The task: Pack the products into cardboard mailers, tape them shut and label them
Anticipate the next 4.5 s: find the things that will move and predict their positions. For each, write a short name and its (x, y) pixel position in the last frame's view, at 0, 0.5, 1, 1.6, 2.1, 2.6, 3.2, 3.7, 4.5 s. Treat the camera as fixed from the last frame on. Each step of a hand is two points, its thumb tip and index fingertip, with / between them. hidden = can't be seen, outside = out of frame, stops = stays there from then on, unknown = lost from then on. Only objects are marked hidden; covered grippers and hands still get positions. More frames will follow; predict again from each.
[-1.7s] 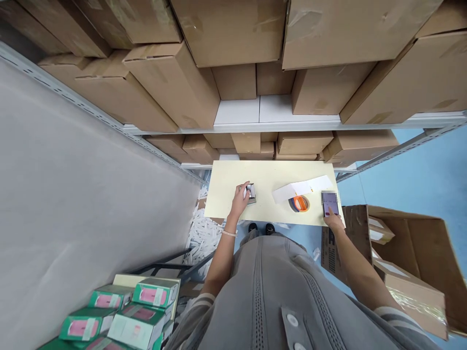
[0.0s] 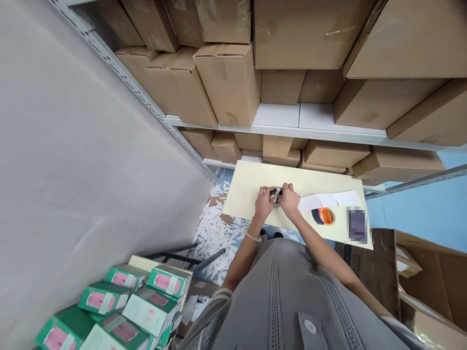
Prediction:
left hand: (273, 198)/(275, 190) (274, 197)/(279, 191) (278, 196)/(281, 196) (274, 195)/(272, 182) (270, 196)/(266, 182) (272, 194)/(273, 184) (277, 194)/(278, 193) (275, 194)/(279, 194) (278, 178)/(278, 180)
right hand: (282, 195)/(282, 190) (280, 196)/(284, 190) (287, 199)/(288, 195) (283, 198)/(277, 187) (281, 198)/(281, 183) (276, 200)/(278, 185) (276, 203)/(277, 186) (275, 202)/(278, 188) (273, 195)/(277, 182)

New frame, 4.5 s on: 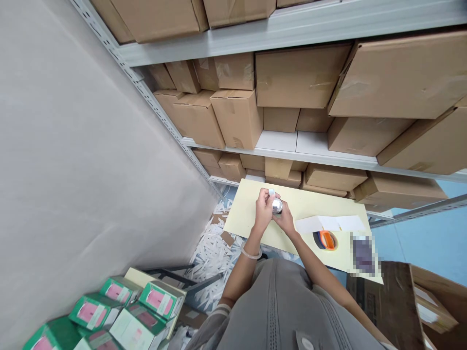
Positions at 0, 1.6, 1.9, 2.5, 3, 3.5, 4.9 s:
green and pink product box: (277, 211) (301, 206) stops
pale blue bottle with steel lid: (277, 205) (277, 201) (269, 194) (270, 200) (282, 198) (290, 199) (275, 197)
left hand: (274, 195)/(274, 197) (271, 204)/(277, 205) (270, 197)/(272, 193) (265, 208)/(278, 192) (283, 206)/(279, 193) (292, 212)/(283, 193) (286, 204)/(267, 188)
right hand: (272, 213)/(276, 201) (292, 210)/(278, 217) (282, 217)/(290, 204) (291, 213)/(288, 212) (296, 211)/(281, 218) (281, 206)/(294, 191) (286, 206)/(270, 215)

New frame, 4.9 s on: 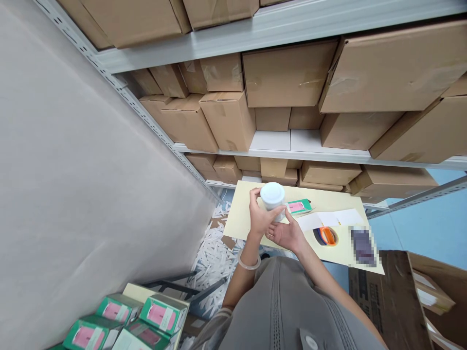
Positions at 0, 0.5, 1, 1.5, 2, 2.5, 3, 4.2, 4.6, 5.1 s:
green and pink product box: (298, 206) (298, 206) (298, 206) (298, 206) (298, 206) (298, 206) (298, 206) (298, 204) (290, 197) (280, 197)
pale blue bottle with steel lid: (273, 199) (278, 199) (281, 198) (272, 198) (274, 199) (275, 198) (278, 199) (341, 229) (327, 219) (314, 212)
left hand: (285, 206)/(265, 191) (280, 209)/(269, 189) (288, 210)/(276, 192) (262, 191)/(276, 194) (263, 190)/(281, 194) (263, 189)/(283, 195) (284, 206)/(271, 199) (292, 218)/(286, 201) (287, 196)/(287, 204) (279, 205)/(281, 206)
right hand: (285, 207)/(269, 217) (287, 210)/(276, 210) (287, 210)/(273, 216) (288, 215)/(286, 198) (282, 212)/(283, 192) (283, 217)/(286, 194) (290, 217)/(293, 204) (351, 244)/(349, 250) (338, 232)/(337, 238) (325, 223)/(327, 225)

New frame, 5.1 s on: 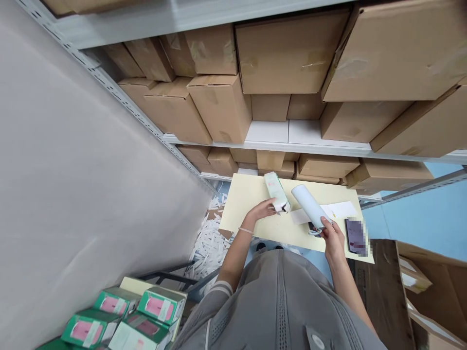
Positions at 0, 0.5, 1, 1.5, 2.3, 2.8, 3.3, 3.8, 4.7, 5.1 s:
green and pink product box: (277, 193) (274, 205) (271, 217) (272, 213) (267, 215) (268, 214) (268, 215) (269, 216) (271, 213) (272, 212)
pale blue bottle with steel lid: (311, 207) (300, 205) (291, 216) (279, 210) (268, 212) (269, 213) (269, 214) hidden hidden hidden
right hand: (322, 219)/(323, 220) (313, 217)/(319, 208) (299, 221)/(304, 211) (284, 213)/(282, 204) (273, 217)/(268, 209) (286, 221)/(275, 213) (285, 225)/(273, 216) (280, 221)/(273, 216) (273, 214)/(274, 206) (272, 213)/(271, 211)

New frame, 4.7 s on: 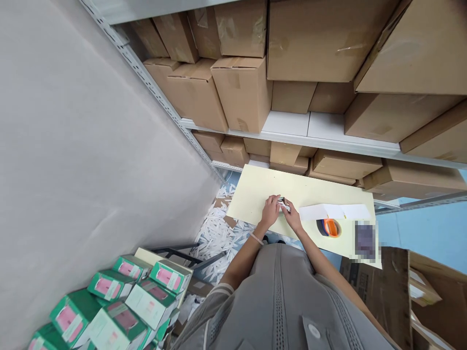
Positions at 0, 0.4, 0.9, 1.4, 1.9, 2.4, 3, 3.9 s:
green and pink product box: (282, 205) (282, 205) (266, 189) (262, 189) (265, 190) (264, 192) (263, 190) (263, 185)
left hand: (279, 204)/(281, 196) (282, 215)/(282, 196) (268, 197)/(265, 181) (260, 189)/(260, 185) (261, 192)/(261, 188) (264, 191)/(264, 187) (257, 177)/(263, 176) (263, 192)/(263, 177)
right hand: (282, 207)/(283, 200) (282, 205)/(280, 204) (268, 187)/(268, 191) (267, 186)/(265, 188) (270, 189)/(268, 190) (269, 191)/(269, 189) (267, 190)/(267, 187) (272, 192)/(272, 190)

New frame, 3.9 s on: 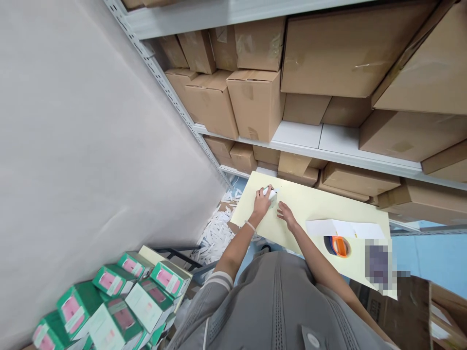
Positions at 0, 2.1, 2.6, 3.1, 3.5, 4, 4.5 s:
green and pink product box: (269, 194) (259, 184) stops
right hand: (279, 203)/(278, 201) (248, 308)/(235, 276) unknown

